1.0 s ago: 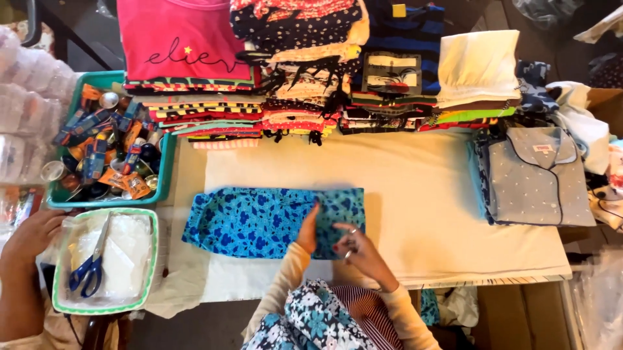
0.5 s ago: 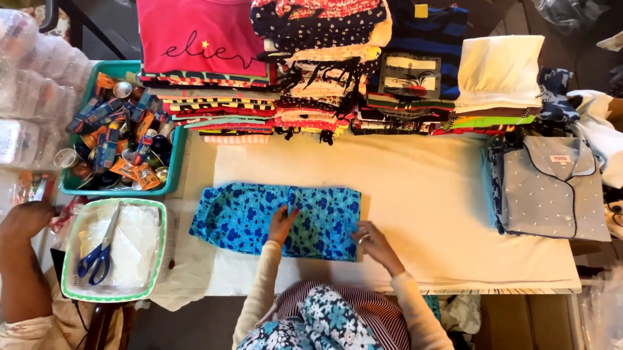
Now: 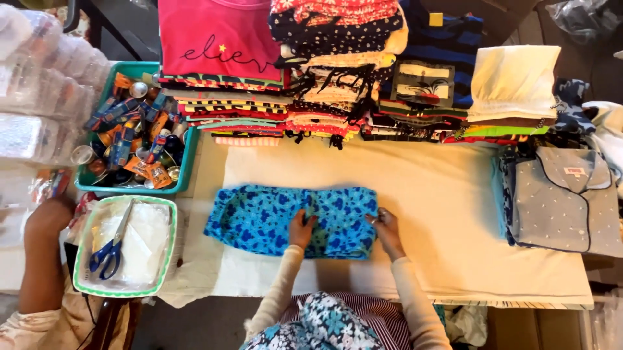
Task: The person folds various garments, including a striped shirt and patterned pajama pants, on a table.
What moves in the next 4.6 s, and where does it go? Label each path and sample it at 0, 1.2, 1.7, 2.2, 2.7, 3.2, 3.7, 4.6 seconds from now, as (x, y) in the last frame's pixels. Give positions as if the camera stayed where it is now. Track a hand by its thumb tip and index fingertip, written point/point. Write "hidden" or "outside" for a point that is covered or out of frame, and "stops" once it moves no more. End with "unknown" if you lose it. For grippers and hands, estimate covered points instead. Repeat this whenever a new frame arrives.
blue patterned pajama pants: (292, 222) (323, 220) (323, 220) (323, 220) (322, 221) (361, 219) (367, 220) (366, 222)
left hand: (316, 216)/(311, 213) (351, 220)/(347, 197) (358, 226)/(344, 196) (348, 244)/(331, 204) (258, 225)/(242, 222) (364, 242)/(356, 219) (359, 233)/(358, 214) (369, 243)/(362, 207)
right hand: (367, 216)/(374, 218) (354, 215)/(363, 194) (362, 212)/(377, 190) (381, 244)/(394, 222) (388, 262)/(397, 242) (368, 224)/(367, 214) (397, 220)/(396, 216) (364, 219)/(371, 196)

